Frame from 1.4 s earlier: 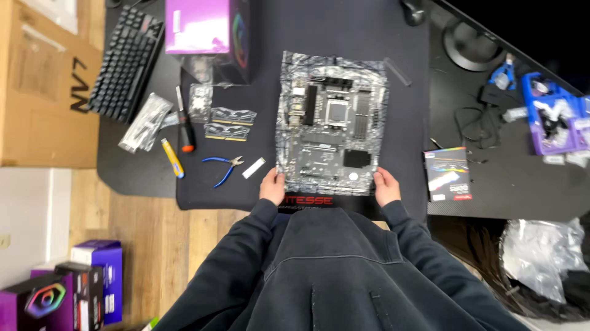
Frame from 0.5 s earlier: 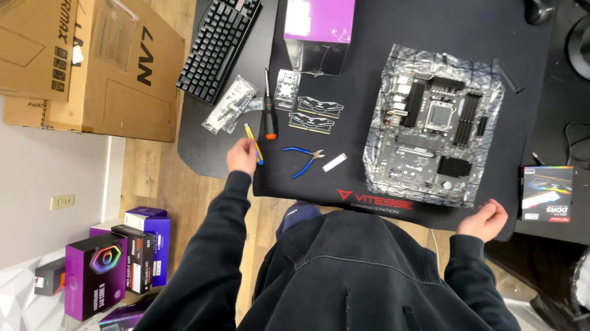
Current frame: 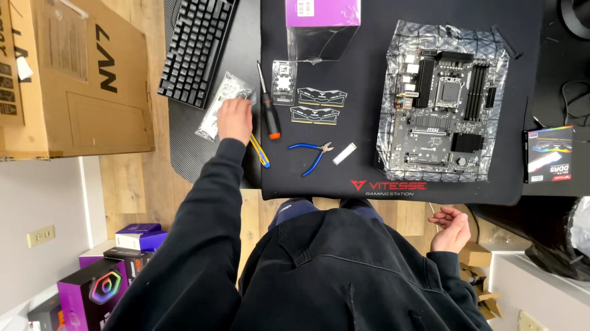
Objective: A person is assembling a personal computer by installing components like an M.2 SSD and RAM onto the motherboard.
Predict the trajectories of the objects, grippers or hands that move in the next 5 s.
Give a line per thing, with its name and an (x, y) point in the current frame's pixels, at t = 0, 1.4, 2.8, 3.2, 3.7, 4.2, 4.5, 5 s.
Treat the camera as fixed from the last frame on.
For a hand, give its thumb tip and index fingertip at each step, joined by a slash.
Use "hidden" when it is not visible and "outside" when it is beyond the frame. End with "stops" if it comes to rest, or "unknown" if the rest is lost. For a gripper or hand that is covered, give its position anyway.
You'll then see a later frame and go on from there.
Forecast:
small clear plastic screw bag: (248, 97) (395, 208) (360, 87) (360, 92) (360, 94) (362, 95) (355, 90) (367, 68)
left hand: (250, 107)/(249, 103) (386, 198)/(370, 198) (361, 65)/(358, 72) (362, 79)/(358, 83) (353, 90)/(357, 83) (360, 89)/(360, 87) (351, 84)/(352, 80) (314, 64)/(323, 58)
right hand: (467, 216)/(444, 209) (397, 199)/(400, 202) (377, 85)/(376, 82) (379, 93)/(378, 92) (378, 93)/(376, 93) (378, 96)/(376, 95) (383, 96)/(379, 93) (341, 98)/(341, 91)

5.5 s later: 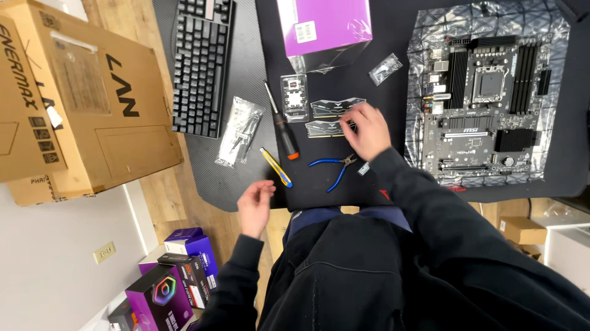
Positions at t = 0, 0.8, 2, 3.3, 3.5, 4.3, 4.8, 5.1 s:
black precision screwdriver with blue cap: outside outside outside outside outside outside (587, 270) outside
left hand: (265, 187)/(272, 183) (334, 176)/(328, 172) outside outside outside outside (582, 274)/outside (584, 280)/outside
right hand: (340, 121)/(344, 120) (438, 232)/(441, 230) outside outside outside outside outside outside

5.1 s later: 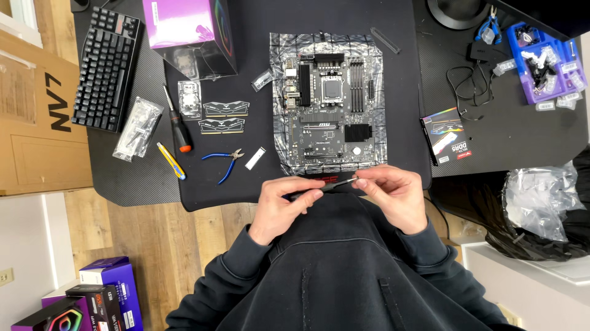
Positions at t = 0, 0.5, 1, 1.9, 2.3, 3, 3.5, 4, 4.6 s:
black precision screwdriver with blue cap: (323, 188) (320, 187) (322, 186) (300, 149) (316, 147) (318, 149) stops
left hand: (320, 193)/(324, 185) (313, 191)/(318, 185) (328, 190)/(328, 183) (303, 152)/(304, 147) (313, 149)/(311, 147) (314, 153)/(311, 147) (315, 154)/(312, 150) stops
right hand: (357, 182)/(356, 171) (358, 183)/(359, 172) (363, 183)/(363, 172) (396, 161)/(385, 167) (381, 166)/(388, 176) (378, 170)/(377, 178) stops

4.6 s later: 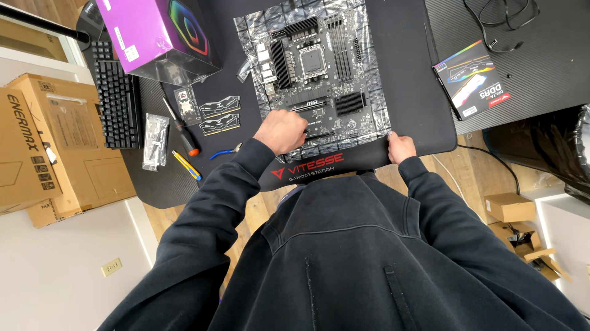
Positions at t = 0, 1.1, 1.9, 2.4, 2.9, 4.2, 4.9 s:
black precision screwdriver with blue cap: (304, 131) (294, 147) (278, 165) (278, 168) (281, 174) (286, 136) (302, 134)
left hand: (303, 135)/(297, 130) (295, 152)/(296, 145) (280, 168)/(285, 161) (280, 171)/(283, 165) (286, 175)/(291, 170) (286, 140)/(289, 134) (298, 138)/(295, 136)
right hand: (389, 135)/(387, 146) (346, 144)/(340, 131) (330, 149)/(322, 146) (329, 152)/(321, 149) (328, 159)/(322, 156) (417, 118)/(407, 135) (393, 145)/(393, 152)

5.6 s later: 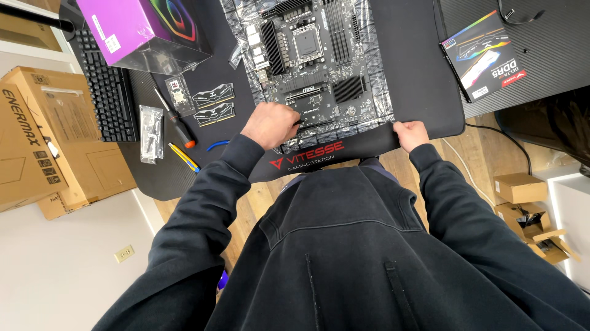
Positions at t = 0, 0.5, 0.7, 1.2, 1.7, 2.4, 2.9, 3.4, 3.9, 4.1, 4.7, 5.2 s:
black precision screwdriver with blue cap: (299, 122) (299, 122) (301, 120) (309, 122) (296, 126) (258, 157) (248, 164) (242, 164) (224, 188) (224, 192) stops
tiny metal screw: hidden hidden hidden hidden hidden hidden hidden (294, 132) (305, 144) (304, 146) (301, 148) (306, 146)
left hand: (294, 127)/(289, 125) (294, 128)/(290, 125) (295, 127)/(292, 124) (303, 132)/(294, 129) (293, 134)/(283, 134) (259, 161)/(258, 160) (249, 166)/(250, 165) (242, 168)/(243, 161) (228, 190)/(227, 184) (228, 193)/(228, 187) (232, 193)/(230, 187) (233, 192)/(230, 187)
right hand: (395, 129)/(395, 135) (395, 129)/(395, 136) (395, 129)/(396, 136) (396, 128)/(395, 135) (402, 128)/(401, 132) (311, 121)/(315, 123) (308, 124)/(312, 119) (299, 130)/(291, 123) (311, 140)/(307, 133) (307, 146)/(304, 134) (304, 149)/(305, 138) (309, 148)/(312, 137)

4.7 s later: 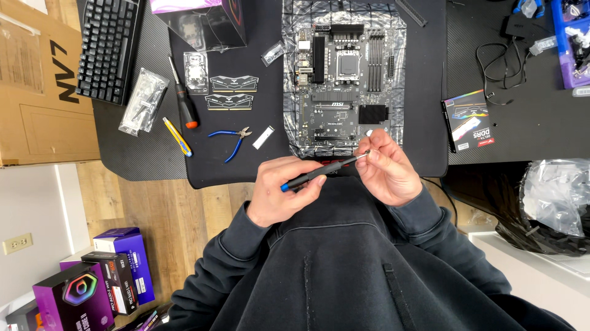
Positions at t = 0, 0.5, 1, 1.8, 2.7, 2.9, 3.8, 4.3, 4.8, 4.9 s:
black precision screwdriver with blue cap: (319, 172) (319, 171) (323, 176) (324, 171) (332, 176) (327, 166) (326, 132) stops
tiny metal screw: (368, 152) (371, 152) (371, 156) (367, 155) (380, 166) (380, 153) hidden hidden hidden hidden
left hand: (324, 175)/(325, 169) (323, 174)/(323, 169) (326, 178)/(327, 173) (330, 173)/(330, 166) (338, 181)/(338, 172) (330, 171)/(329, 160) (321, 135)/(321, 130) stops
right hand: (370, 154)/(376, 144) (373, 154)/(380, 145) (374, 157)/(383, 151) (364, 158)/(375, 146) (363, 176)/(378, 150) (386, 162)/(396, 140) (396, 155)/(396, 156) stops

